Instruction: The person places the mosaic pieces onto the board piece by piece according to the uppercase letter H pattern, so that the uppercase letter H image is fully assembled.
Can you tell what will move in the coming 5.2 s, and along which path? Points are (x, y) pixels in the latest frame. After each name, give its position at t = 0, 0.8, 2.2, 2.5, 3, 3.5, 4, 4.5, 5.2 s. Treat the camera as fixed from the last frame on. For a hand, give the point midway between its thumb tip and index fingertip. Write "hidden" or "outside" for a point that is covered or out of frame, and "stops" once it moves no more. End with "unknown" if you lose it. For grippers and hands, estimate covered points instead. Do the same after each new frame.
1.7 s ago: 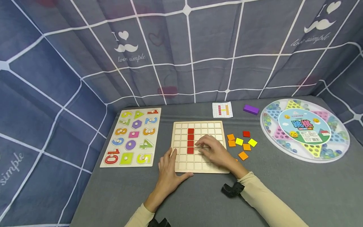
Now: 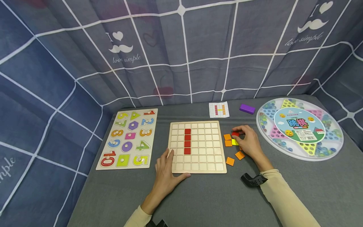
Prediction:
red square tile: (235, 134) (233, 133) (233, 133) (233, 133) (232, 133) (210, 139) (186, 155) (186, 157) (186, 158)
right hand: (233, 133) (233, 134) (233, 133) (233, 133) (233, 133) (208, 141) (184, 157) (184, 160) (184, 161)

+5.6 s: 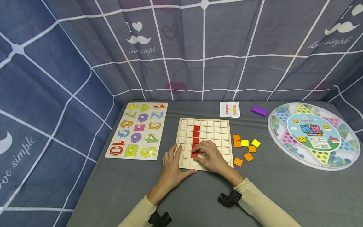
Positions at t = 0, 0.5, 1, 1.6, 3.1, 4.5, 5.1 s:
right hand: (192, 158) (192, 157) (210, 152) (241, 144) (241, 142) stops

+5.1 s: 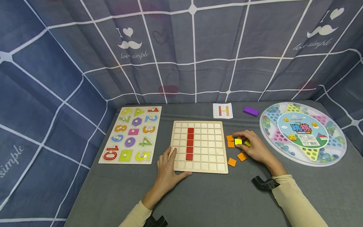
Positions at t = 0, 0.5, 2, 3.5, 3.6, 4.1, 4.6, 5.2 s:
yellow square tile: (238, 141) (224, 139) (197, 143) stops
right hand: (235, 141) (221, 140) (194, 145) (191, 144) (191, 144) (192, 144) (220, 139) (243, 141)

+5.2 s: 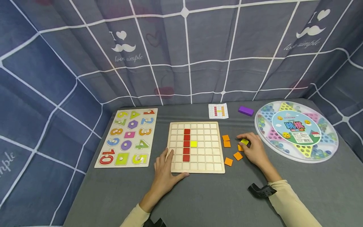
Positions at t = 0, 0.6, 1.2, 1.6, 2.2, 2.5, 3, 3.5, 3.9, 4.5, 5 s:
yellow square tile: (244, 142) (237, 136) (235, 136) (235, 136) (234, 135) (234, 135) (234, 135) (234, 135) (230, 134) (203, 142) (201, 143)
right hand: (239, 140) (234, 136) (236, 137) (235, 136) (233, 135) (233, 135) (233, 135) (233, 135) (229, 135) (201, 142) (199, 144)

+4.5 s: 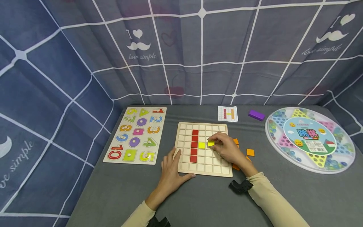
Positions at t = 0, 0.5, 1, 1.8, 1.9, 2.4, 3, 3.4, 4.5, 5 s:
right hand: (209, 144) (207, 146) (206, 147) (207, 147) (207, 147) (207, 147) (226, 140) (230, 140) (234, 139) (235, 138)

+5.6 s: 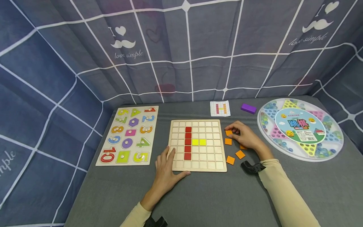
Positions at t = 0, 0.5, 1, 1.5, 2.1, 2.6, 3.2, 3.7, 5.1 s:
orange square tile: (229, 132) (228, 133) (228, 132) (222, 131) (209, 129) stops
right hand: (226, 133) (226, 132) (226, 131) (220, 130) (207, 128) (206, 130) (206, 130) (206, 131) (225, 140)

